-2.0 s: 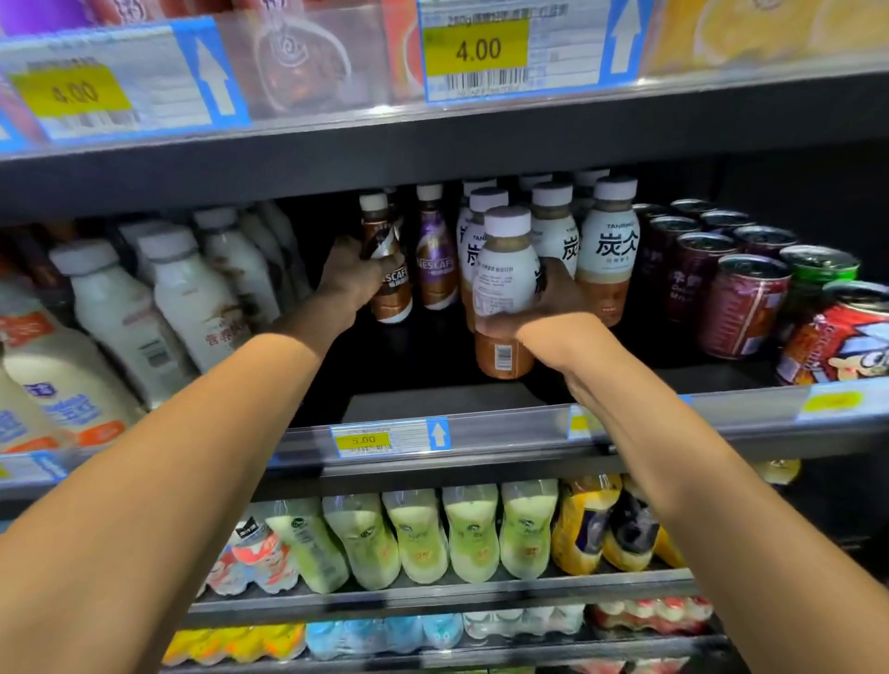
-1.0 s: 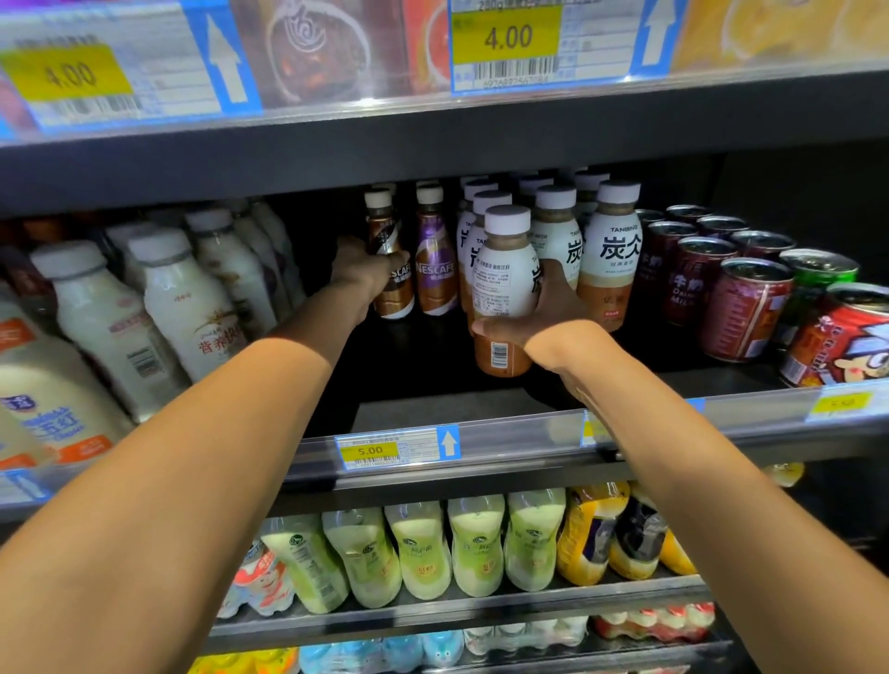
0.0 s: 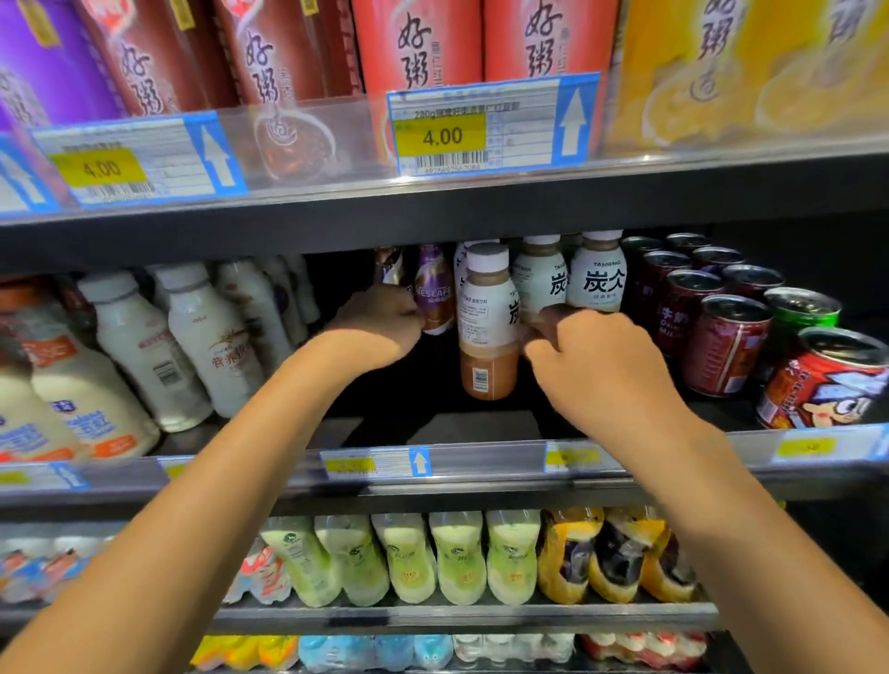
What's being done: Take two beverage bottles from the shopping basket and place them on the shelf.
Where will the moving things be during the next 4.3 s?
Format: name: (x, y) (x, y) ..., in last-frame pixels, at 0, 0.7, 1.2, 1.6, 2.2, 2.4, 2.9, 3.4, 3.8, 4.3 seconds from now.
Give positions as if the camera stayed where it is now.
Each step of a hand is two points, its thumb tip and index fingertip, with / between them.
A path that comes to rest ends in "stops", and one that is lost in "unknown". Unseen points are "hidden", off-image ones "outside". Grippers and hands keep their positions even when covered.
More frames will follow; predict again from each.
left hand: (427, 322)/(423, 336) outside outside outside outside outside outside outside outside outside
right hand: (538, 331)/(562, 361) outside outside outside outside outside outside outside outside outside

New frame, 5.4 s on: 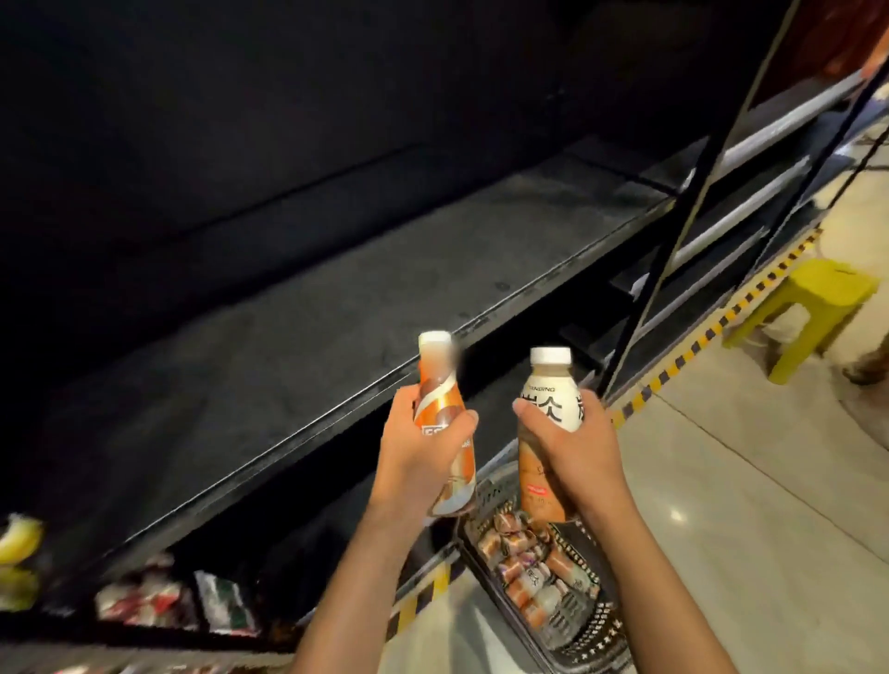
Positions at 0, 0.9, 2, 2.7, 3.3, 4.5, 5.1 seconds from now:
brown Nescafe coffee bottle: (443, 424) hidden hidden outside outside hidden hidden
white and tan Tanbing bottle: (550, 435) hidden hidden outside outside outside outside

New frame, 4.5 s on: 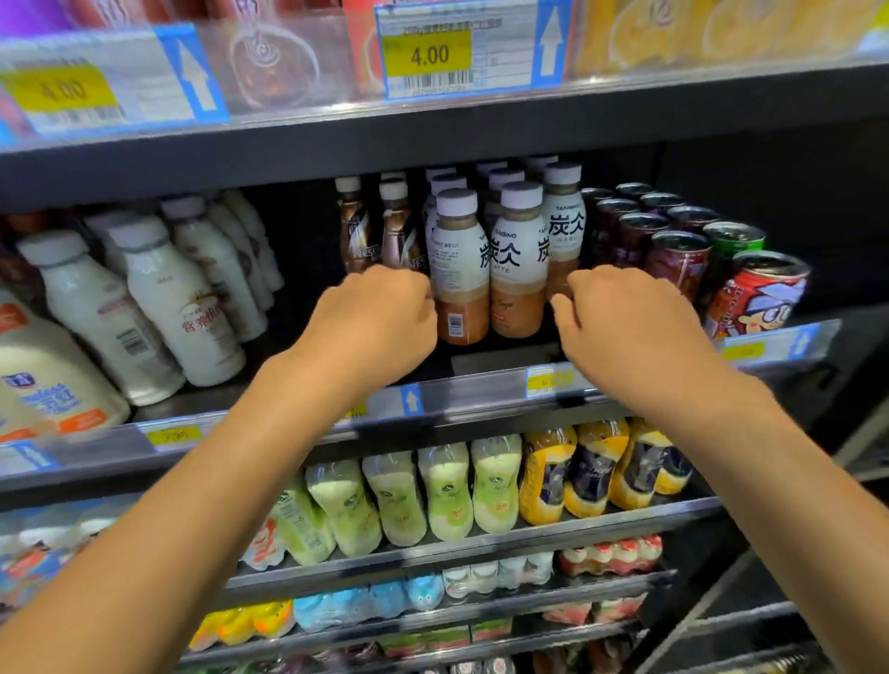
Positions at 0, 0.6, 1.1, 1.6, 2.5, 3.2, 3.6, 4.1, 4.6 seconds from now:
left hand: (419, 302)/(417, 313) outside/(888, 605) outside outside outside outside outside outside outside
right hand: (555, 287)/(577, 309) outside outside outside outside outside outside outside outside

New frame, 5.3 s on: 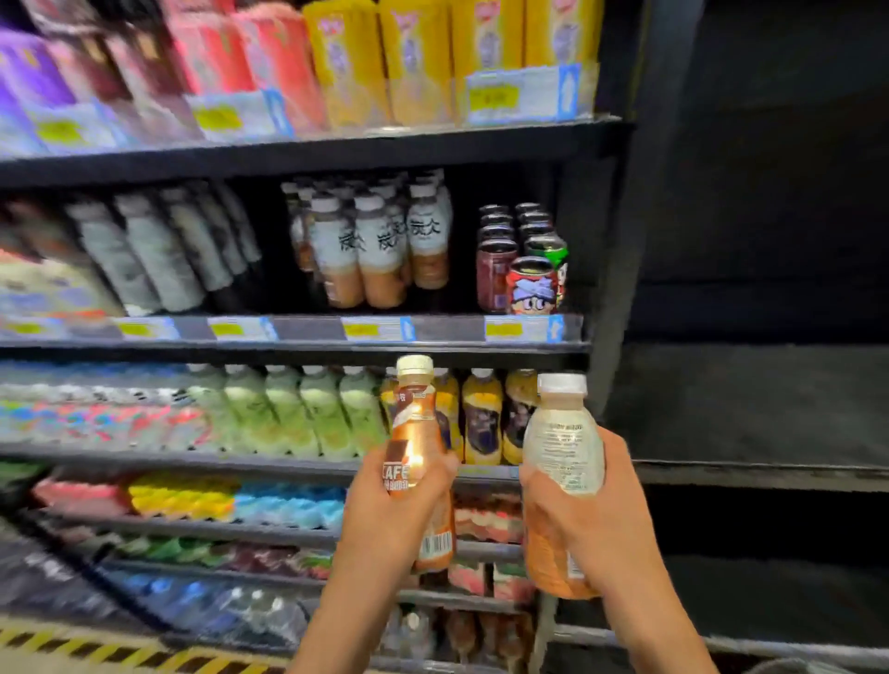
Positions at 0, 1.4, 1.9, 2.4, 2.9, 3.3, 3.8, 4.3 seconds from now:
brown Nescafe coffee bottle: (420, 466) (265, 236) (280, 239) (284, 234) (284, 234) (285, 233) (285, 233) hidden
white and tan Tanbing bottle: (564, 486) (409, 245) (425, 257) (425, 251) (423, 248) (426, 250) (426, 250) hidden
left hand: (454, 453)/(435, 445) (294, 234)/(275, 236) (306, 258)/(290, 243) (309, 253)/(284, 233) (308, 250)/(282, 232) (290, 231)/(272, 232) (348, 307)/(329, 320) (648, 612)/(644, 602)
right hand: (523, 467)/(568, 430) (365, 234)/(402, 228) (397, 260)/(423, 253) (383, 257)/(427, 234) (380, 255)/(430, 235) (401, 255)/(435, 244) (394, 298)/(409, 327) outside

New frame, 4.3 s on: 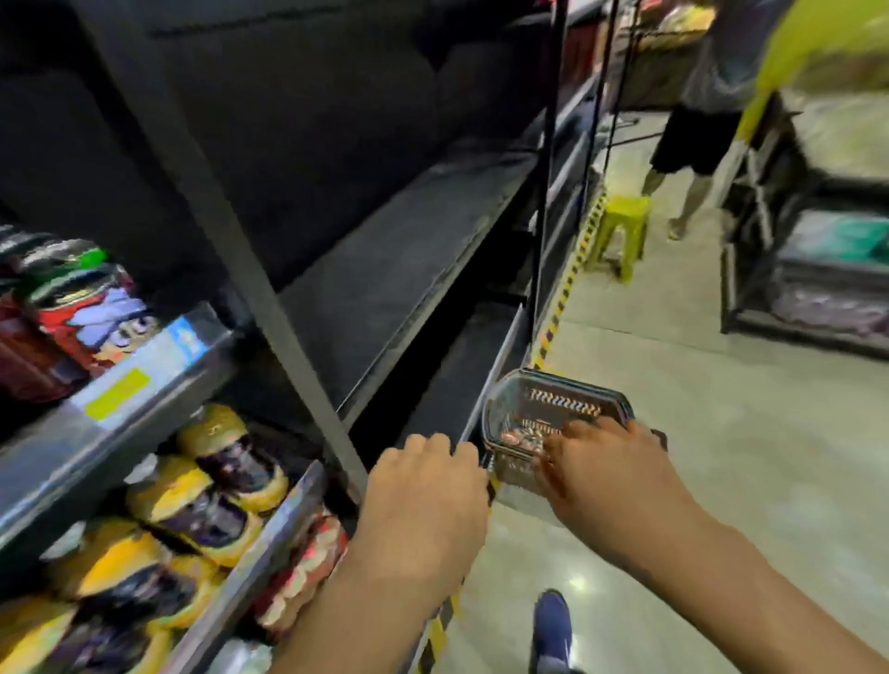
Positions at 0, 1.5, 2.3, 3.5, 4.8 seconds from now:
brown Nescafe coffee bottle: hidden (522, 417) (529, 423) (576, 243) outside
white and tan Tanbing bottle: hidden (547, 446) (562, 451) (627, 255) (414, 441)
left hand: (483, 456)/(471, 455) (524, 435)/(524, 430) (537, 433)/(522, 422) (586, 253)/(573, 249) (322, 597)/(264, 635)
right hand: (536, 456)/(563, 478) (555, 457)/(558, 457) (553, 452)/(567, 453) (607, 260)/(622, 253) (380, 496)/(340, 424)

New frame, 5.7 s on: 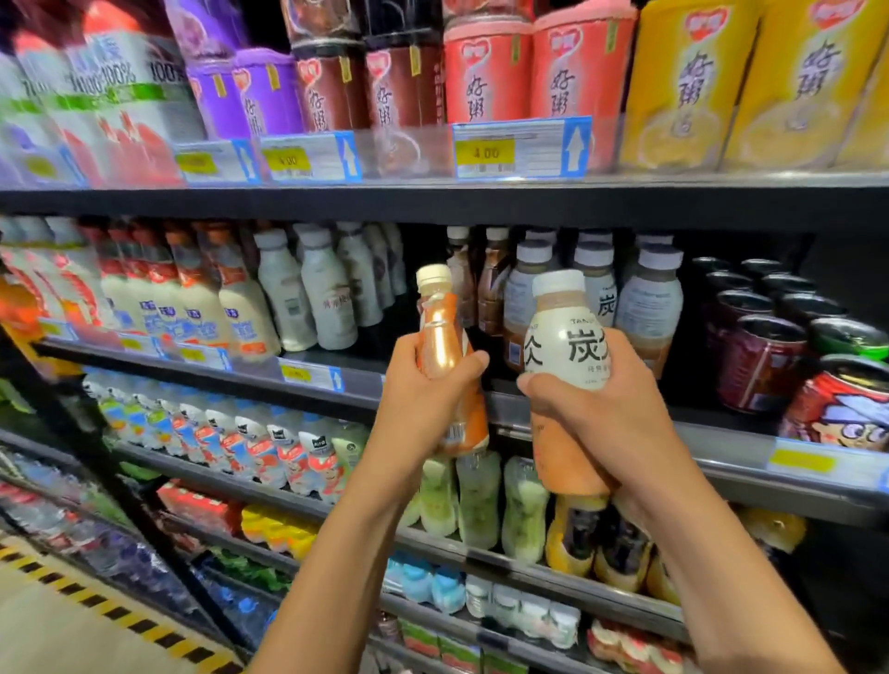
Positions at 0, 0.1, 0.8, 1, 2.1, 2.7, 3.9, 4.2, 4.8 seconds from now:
brown Nescafe coffee bottle: (449, 361) (445, 334) (473, 302) (478, 302) (484, 293) (466, 289) hidden hidden hidden
white and tan Tanbing bottle: (569, 385) (548, 359) (519, 322) (511, 331) (510, 327) (511, 330) hidden hidden hidden
left hand: (482, 349)/(456, 337) (467, 323)/(452, 318) (492, 319)/(464, 293) (499, 319)/(478, 292) (500, 312)/(485, 291) (486, 340)/(472, 354) outside outside outside
right hand: (520, 376)/(557, 334) (506, 355)/(541, 318) (492, 327)/(529, 328) (483, 335)/(531, 334) (481, 336)/(534, 339) (560, 381)/(583, 379) outside outside outside

